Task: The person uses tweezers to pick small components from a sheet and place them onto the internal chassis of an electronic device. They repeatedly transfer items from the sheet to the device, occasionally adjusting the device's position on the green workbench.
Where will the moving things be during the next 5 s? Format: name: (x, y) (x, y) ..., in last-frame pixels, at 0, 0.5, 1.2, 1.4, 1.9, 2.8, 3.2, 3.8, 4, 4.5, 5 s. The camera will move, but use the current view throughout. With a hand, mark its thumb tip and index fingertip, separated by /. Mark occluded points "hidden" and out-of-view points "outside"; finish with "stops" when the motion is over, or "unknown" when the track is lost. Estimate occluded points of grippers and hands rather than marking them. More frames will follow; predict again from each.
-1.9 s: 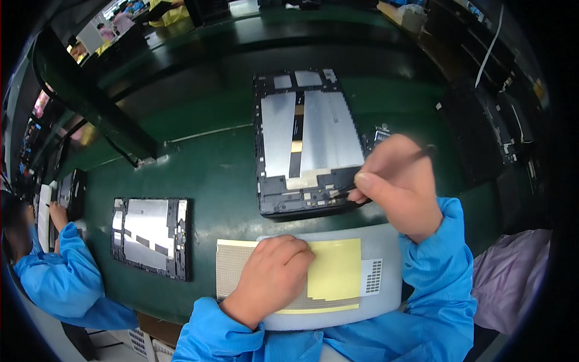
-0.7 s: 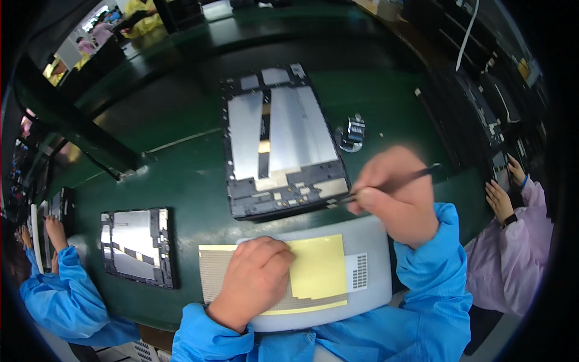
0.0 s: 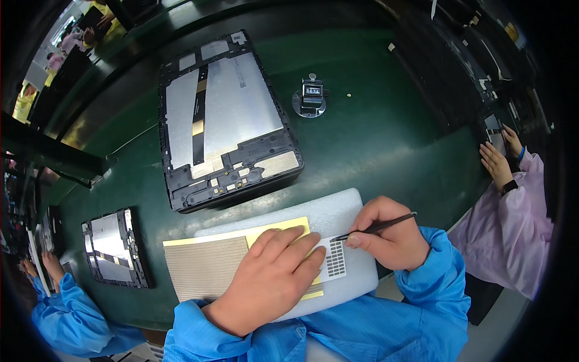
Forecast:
black tweezers: (374, 227) (384, 214) (374, 228) (374, 224) (386, 200) (292, 168) (294, 162) (295, 159) (288, 158) (285, 156) (286, 149)
left hand: (311, 273)/(319, 252) (313, 272)/(322, 252) (312, 273)/(322, 250) (311, 273)/(322, 249) (316, 273)/(326, 250) (298, 269)/(306, 256) (300, 264)/(303, 253) (299, 265)/(302, 254) (299, 267)/(304, 255) (300, 272)/(307, 259) (299, 272)/(307, 258)
right hand: (351, 242)/(359, 232) (360, 225)/(369, 216) (351, 243)/(358, 232) (351, 239)/(358, 230) (363, 208)/(374, 197) (257, 190)/(261, 179) (256, 185)/(263, 174) (257, 182)/(268, 169) (249, 179)/(268, 167) (248, 175)/(266, 165) (249, 166)/(264, 157)

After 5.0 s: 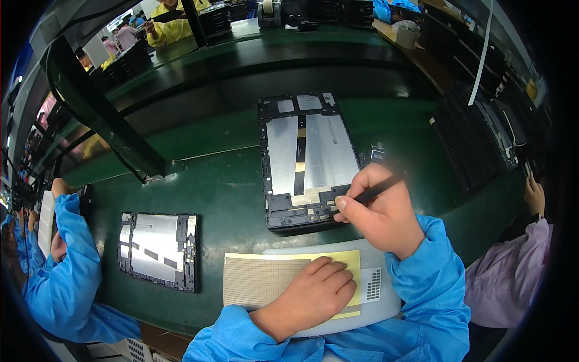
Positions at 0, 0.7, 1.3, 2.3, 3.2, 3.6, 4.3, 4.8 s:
black tweezers: (367, 195) (355, 225) (369, 211) (398, 182) (356, 232) (414, 230) (405, 268) (404, 271)
black and silver tablet chassis: (310, 155) (310, 155) (310, 155) (309, 138) (148, 243) stops
left hand: (342, 294)/(351, 283) (342, 294)/(350, 284) (342, 294)/(350, 283) (286, 215)/(268, 184) (167, 274)/(174, 288) (266, 322)/(250, 302) (358, 310)/(364, 276) (358, 308)/(365, 277)
right hand: (340, 202)/(350, 198) (331, 225)/(339, 219) (337, 219)/(346, 211) (383, 181)/(384, 170) (340, 236)/(339, 232) (413, 225)/(394, 229) (386, 280)/(392, 274) (386, 284)/(392, 277)

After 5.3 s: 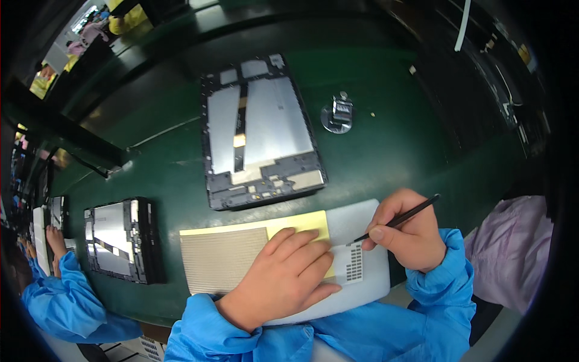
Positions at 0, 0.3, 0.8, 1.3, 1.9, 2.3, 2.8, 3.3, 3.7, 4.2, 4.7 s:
black tweezers: (394, 222) (313, 162) (310, 177) (306, 185) (361, 101) (335, 109) (342, 110) (355, 119) (376, 98) (324, 261) (314, 260)
left hand: (330, 286)/(329, 258) (260, 228)/(252, 208) (270, 230)/(262, 206) (269, 229)/(264, 203) (252, 226)/(233, 194) (223, 225)/(212, 198) (232, 228)/(220, 197) (268, 225)/(247, 190) (273, 220)/(253, 183) (265, 224)/(250, 189) (264, 225)/(250, 189)
right hand: (372, 232)/(381, 225) (283, 183)/(293, 176) (280, 194)/(288, 187) (279, 198)/(285, 190) (345, 111)/(351, 90) (329, 126)/(330, 101) (332, 125)/(334, 102) (346, 123)/(346, 95) (361, 104)/(366, 75) (303, 281)/(309, 271) (293, 277)/(299, 269)

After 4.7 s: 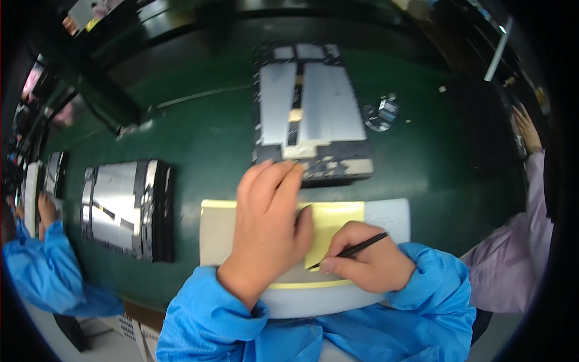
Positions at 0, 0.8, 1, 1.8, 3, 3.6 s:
black tweezers: (348, 252) (357, 232) (358, 230) (362, 145) (354, 246) (390, 194)
left hand: (299, 210)/(299, 168) (293, 217)/(288, 174) (293, 217)/(288, 178) (298, 210)/(294, 176) (298, 209)/(306, 172) (293, 212)/(300, 175)
right hand: (325, 267)/(331, 259) (335, 244)/(340, 236) (337, 243)/(341, 235) (335, 155)/(347, 148) (330, 266)/(340, 255) (363, 202)/(375, 193)

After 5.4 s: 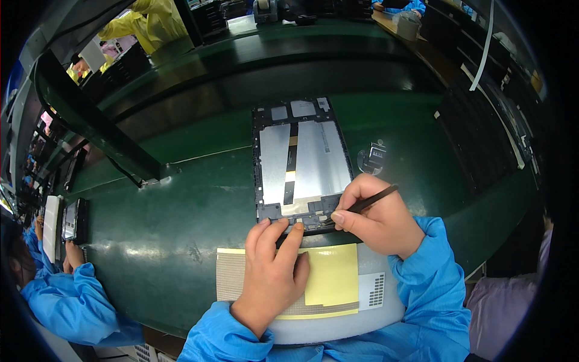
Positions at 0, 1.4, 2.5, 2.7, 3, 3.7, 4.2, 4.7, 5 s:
black tweezers: (360, 205) (359, 221) (359, 215) (356, 214) (378, 187) (362, 195) (334, 204) (332, 205) (330, 204)
black and silver tablet chassis: (300, 163) (300, 163) (300, 163) (300, 163) (300, 163) (292, 137) (192, 229) (136, 250) (137, 256)
left hand: (299, 256)/(301, 226) (301, 258)/(300, 227) (301, 258)/(299, 226) (300, 257)/(297, 228) (295, 252)/(275, 218) (270, 220)/(250, 194) (207, 309)/(205, 271) (144, 278)/(157, 289) (253, 300)/(242, 284)
right hand: (335, 217)/(345, 212) (335, 229)/(342, 224) (333, 222)/(341, 219) (333, 223)/(341, 217) (354, 187)/(360, 177) (339, 188)/(350, 175) (327, 207)/(328, 198) (323, 212)/(320, 204) (326, 210)/(324, 202)

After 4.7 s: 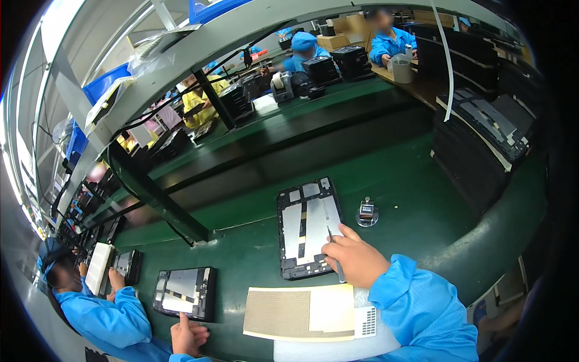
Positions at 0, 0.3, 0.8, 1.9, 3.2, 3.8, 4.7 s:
black tweezers: (336, 254) (333, 254) (337, 257) (338, 250) (368, 262) (368, 263) (382, 274)
left hand: (187, 313)/(197, 323) (271, 328)/(263, 315) (333, 323)/(329, 311) (336, 314)/(337, 303) (335, 322)/(336, 309) (331, 348)/(338, 320) (330, 345)/(335, 316)
right hand: (328, 261)/(326, 255) (331, 258)/(328, 252) (330, 261)/(326, 254) (330, 255)/(329, 249) (358, 271)/(358, 257) (362, 266)/(357, 256) (363, 282)/(367, 277)

